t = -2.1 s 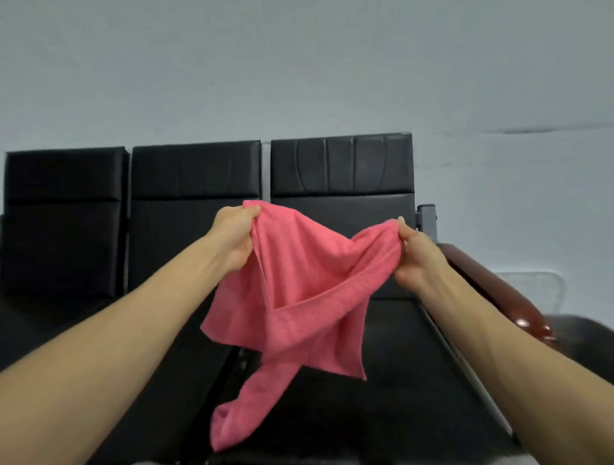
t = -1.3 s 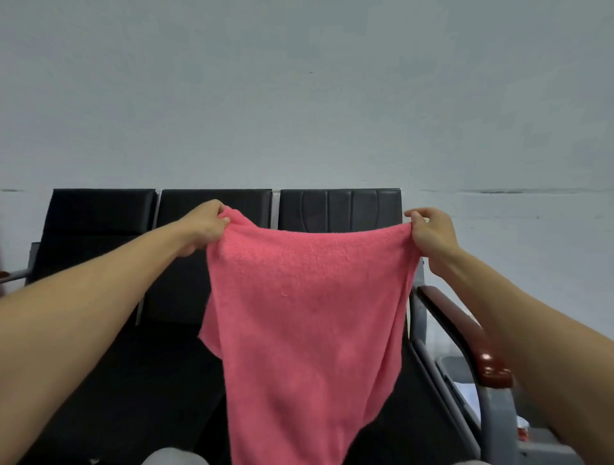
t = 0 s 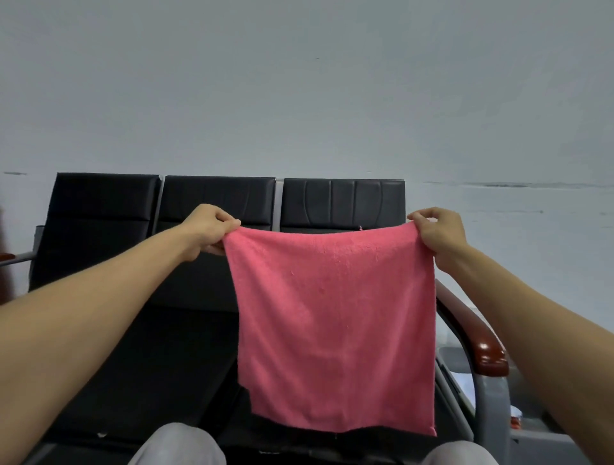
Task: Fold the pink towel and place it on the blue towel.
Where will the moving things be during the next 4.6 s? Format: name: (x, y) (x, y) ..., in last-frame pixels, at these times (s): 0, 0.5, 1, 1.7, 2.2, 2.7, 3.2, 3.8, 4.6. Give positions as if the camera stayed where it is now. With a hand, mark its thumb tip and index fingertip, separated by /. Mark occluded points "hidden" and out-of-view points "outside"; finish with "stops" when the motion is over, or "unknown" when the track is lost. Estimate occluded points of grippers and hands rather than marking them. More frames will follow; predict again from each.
pink towel: (334, 326) (323, 336) (322, 327) (320, 344) (324, 339) (314, 307) (317, 331) (311, 335) (320, 383)
left hand: (239, 222)/(241, 227) (259, 231)/(256, 238) (246, 245)/(246, 248) (246, 257)/(249, 248) (243, 251)/(242, 242) (237, 219)/(239, 221) (246, 243)/(243, 235) (231, 222)/(231, 226) (267, 348)/(267, 348)
right hand: (412, 215)/(406, 217) (399, 230)/(397, 226) (399, 239)/(401, 242) (410, 261)/(390, 241) (393, 253)/(399, 236) (413, 229)/(405, 226) (424, 253)/(412, 247) (420, 226)/(409, 236) (378, 337)/(379, 348)

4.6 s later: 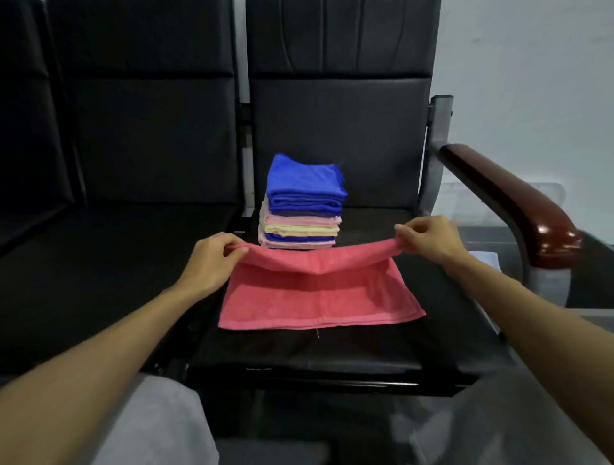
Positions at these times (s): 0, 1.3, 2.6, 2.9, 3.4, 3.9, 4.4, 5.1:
pink towel: (319, 286) (321, 294) (373, 303) (356, 298) (329, 272) (317, 241) (313, 163) (309, 178)
left hand: (244, 249)/(245, 248) (253, 291)/(241, 284) (351, 277)/(368, 281) (327, 277)/(343, 280) (298, 257)/(304, 266) (289, 234)/(293, 229) (287, 149)/(284, 151) (272, 174)/(261, 159)
right hand: (395, 227)/(396, 240) (387, 302)/(394, 296) (392, 260)/(391, 283) (366, 278)/(394, 276) (330, 219)/(332, 234) (341, 201)/(338, 209) (335, 153)/(332, 152) (351, 184)/(358, 178)

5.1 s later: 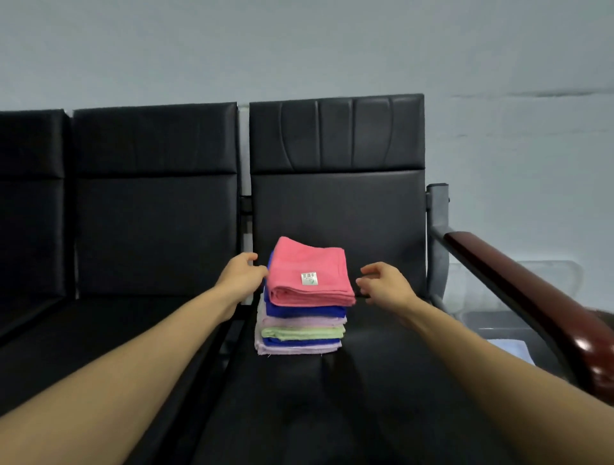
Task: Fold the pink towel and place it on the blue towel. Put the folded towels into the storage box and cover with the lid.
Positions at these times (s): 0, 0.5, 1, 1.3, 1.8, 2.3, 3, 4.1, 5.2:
pink towel: (309, 272) (309, 272) (309, 272) (309, 272) (309, 272) (311, 275) (292, 288) (329, 261) outside
stack of folded blue, pink and green towels: (302, 324) (302, 324) (302, 324) (302, 324) (302, 324) (268, 280) (335, 289) (377, 256) outside
left hand: (268, 274)/(257, 255) (254, 295)/(262, 295) (242, 308)/(248, 309) (250, 271)/(251, 282) (232, 190)/(231, 199) (298, 249)/(264, 266) (278, 258)/(267, 293) (310, 243)/(311, 272) (600, 207)/(581, 236)
right hand: (355, 282)/(362, 272) (409, 332)/(400, 328) (366, 328)/(363, 322) (364, 305)/(363, 298) (347, 216)/(359, 234) (328, 254)/(357, 278) (301, 253)/(326, 296) (344, 244)/(347, 256) outside

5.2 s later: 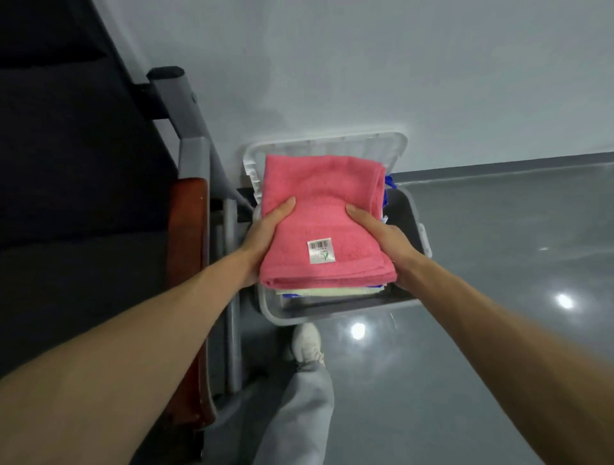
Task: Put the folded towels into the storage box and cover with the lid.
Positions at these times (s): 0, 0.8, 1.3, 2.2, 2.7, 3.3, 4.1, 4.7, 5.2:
pink towel: (324, 222) (373, 217) (360, 235) (362, 234) (362, 234) (362, 234) hidden hidden hidden
stack of folded blue, pink and green towels: (328, 290) (402, 201) (376, 218) (334, 243) (334, 243) (334, 243) hidden hidden hidden
white storage box lid: (326, 149) (326, 149) (326, 149) (326, 149) (329, 169) (339, 186) (341, 232) (341, 247) (345, 243)
left hand: (299, 203)/(299, 211) (362, 207)/(358, 216) (351, 226)/(345, 233) (329, 146)/(324, 140) (310, 153)/(308, 149) (319, 189)/(310, 187) (331, 294)/(325, 279) (327, 299)/(326, 296) (269, 266)/(257, 266)
right hand: (346, 212)/(345, 225) (385, 204)/(383, 216) (367, 222)/(370, 230) (371, 149)/(368, 144) (356, 146)/(359, 149) (370, 181)/(365, 175) (391, 296)/(385, 275) (377, 298)/(377, 288) (307, 259)/(300, 238)

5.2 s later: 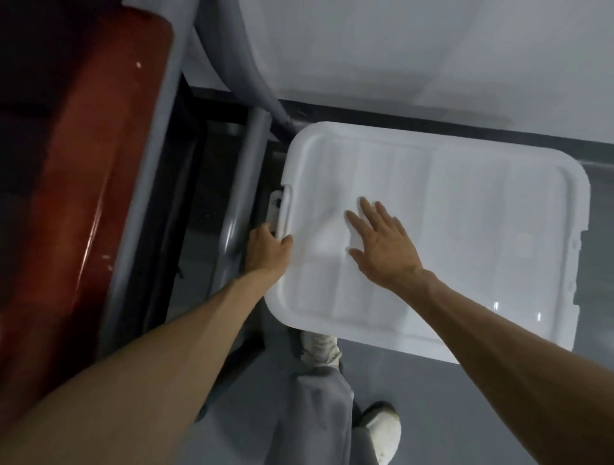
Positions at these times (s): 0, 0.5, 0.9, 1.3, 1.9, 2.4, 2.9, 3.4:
storage box latch: (571, 260) (571, 260) (571, 260) (571, 260) (571, 260) (568, 255) (560, 252) (579, 246)
left hand: (290, 235)/(275, 227) (290, 235)/(264, 229) (285, 242)/(265, 228) (282, 237)/(269, 215) (423, 213)/(418, 188) (486, 287)/(490, 221) (481, 292)/(487, 221) (490, 243)/(477, 206)
right hand: (351, 244)/(351, 205) (353, 245)/(347, 202) (352, 246)/(348, 202) (357, 249)/(345, 202) (478, 236)/(488, 223) (537, 259)/(567, 265) (535, 262)/(546, 273) (546, 256)/(567, 240)

